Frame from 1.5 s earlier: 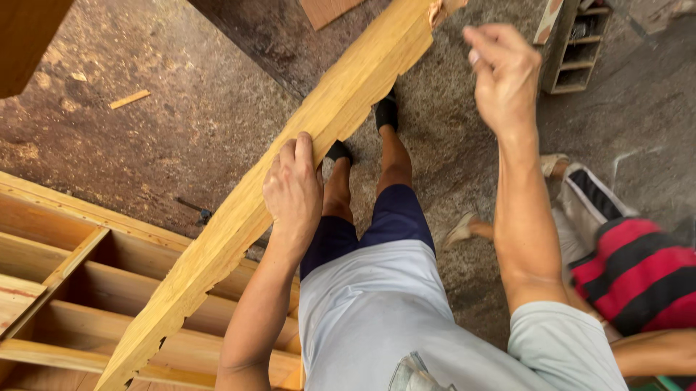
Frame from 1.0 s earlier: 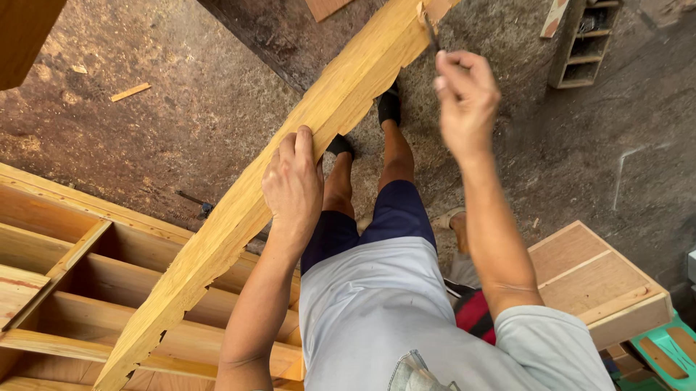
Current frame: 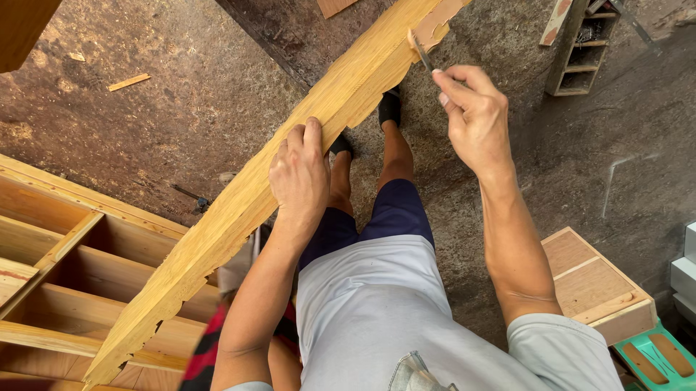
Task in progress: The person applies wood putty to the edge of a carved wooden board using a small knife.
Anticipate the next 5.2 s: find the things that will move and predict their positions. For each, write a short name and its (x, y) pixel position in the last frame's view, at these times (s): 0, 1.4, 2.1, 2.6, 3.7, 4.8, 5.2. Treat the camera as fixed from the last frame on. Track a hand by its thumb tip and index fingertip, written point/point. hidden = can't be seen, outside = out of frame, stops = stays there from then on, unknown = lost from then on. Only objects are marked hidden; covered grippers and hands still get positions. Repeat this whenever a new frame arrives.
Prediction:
small putty knife: (425, 59) (440, 51) (471, 43) (449, 57) (460, 41) (419, 83) (435, 79)
left hand: (328, 152)/(311, 123) (320, 150)/(312, 125) (323, 146)/(314, 120) (326, 147)/(313, 114) (325, 142)/(316, 115) (328, 146)/(317, 119) (314, 134)/(312, 120)
right hand: (444, 92)/(435, 71) (442, 85)/(441, 70) (483, 80)/(481, 58) (470, 87)/(464, 65) (475, 73)/(467, 54) (433, 111)/(427, 92) (450, 113)/(445, 94)

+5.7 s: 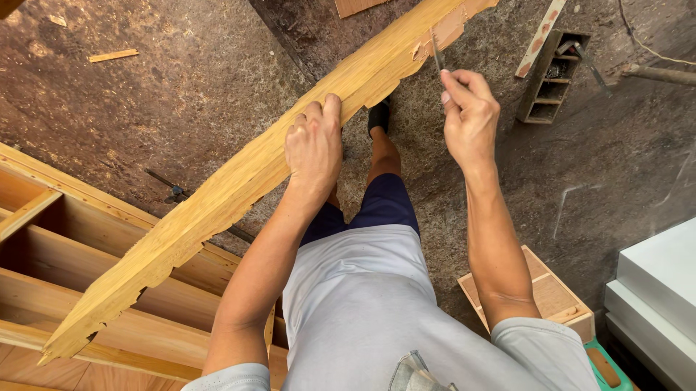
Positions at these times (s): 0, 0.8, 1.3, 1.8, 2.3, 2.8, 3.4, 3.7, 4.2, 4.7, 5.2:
long carved wooden board: (331, 96) (330, 94) (333, 94) (317, 113) (316, 108) (317, 110) (318, 109) stops
small putty knife: (438, 58) (418, 95) (405, 99) (406, 81) (419, 55) (381, 98) (420, 64) (393, 89) (380, 100) (382, 90) (426, 46)
left hand: (326, 119)/(325, 108) (327, 114)/(324, 106) (328, 113)/(328, 100) (285, 170)/(265, 157) (285, 168)/(267, 155) (284, 165)/(267, 153) (291, 163)/(267, 152) (290, 159)/(267, 149) stops
right hand: (447, 93)/(444, 71) (422, 128)/(420, 111) (419, 131)/(414, 112) (425, 107)/(418, 89) (432, 88)/(426, 67) (402, 122)/(392, 104) (435, 95)/(430, 73) (410, 118)/(398, 100) (386, 129)/(379, 115) (391, 125)/(388, 105) (435, 76)/(433, 54)

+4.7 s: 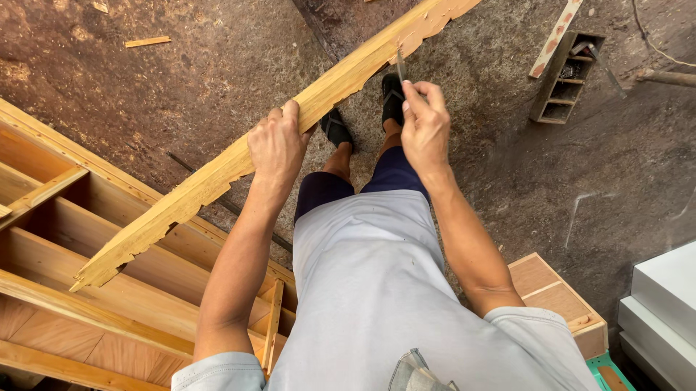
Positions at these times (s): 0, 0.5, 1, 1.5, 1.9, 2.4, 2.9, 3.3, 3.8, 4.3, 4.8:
small putty knife: (401, 68) (445, 30) (380, 86) (403, 62) (421, 6) (380, 51) (385, 65) (373, 93) (387, 62) (419, 79) (388, 77)
left hand: (307, 133)/(288, 116) (309, 130)/(290, 118) (308, 131)/(290, 117) (306, 128)/(292, 120) (307, 132)/(290, 116) (294, 121)/(290, 114) (305, 128)/(290, 115) (311, 118)/(288, 113) (318, 124)/(293, 114) (316, 119)/(292, 108) (315, 117)/(289, 112)
right hand: (407, 102)/(405, 83) (452, 58)/(452, 38) (408, 106)/(397, 90) (426, 83)/(418, 69) (436, 28)/(430, 17) (396, 83)/(390, 62) (389, 99)/(387, 82) (377, 125)/(373, 107) (383, 95)/(386, 74) (431, 111)/(432, 91) (396, 113)/(393, 91)

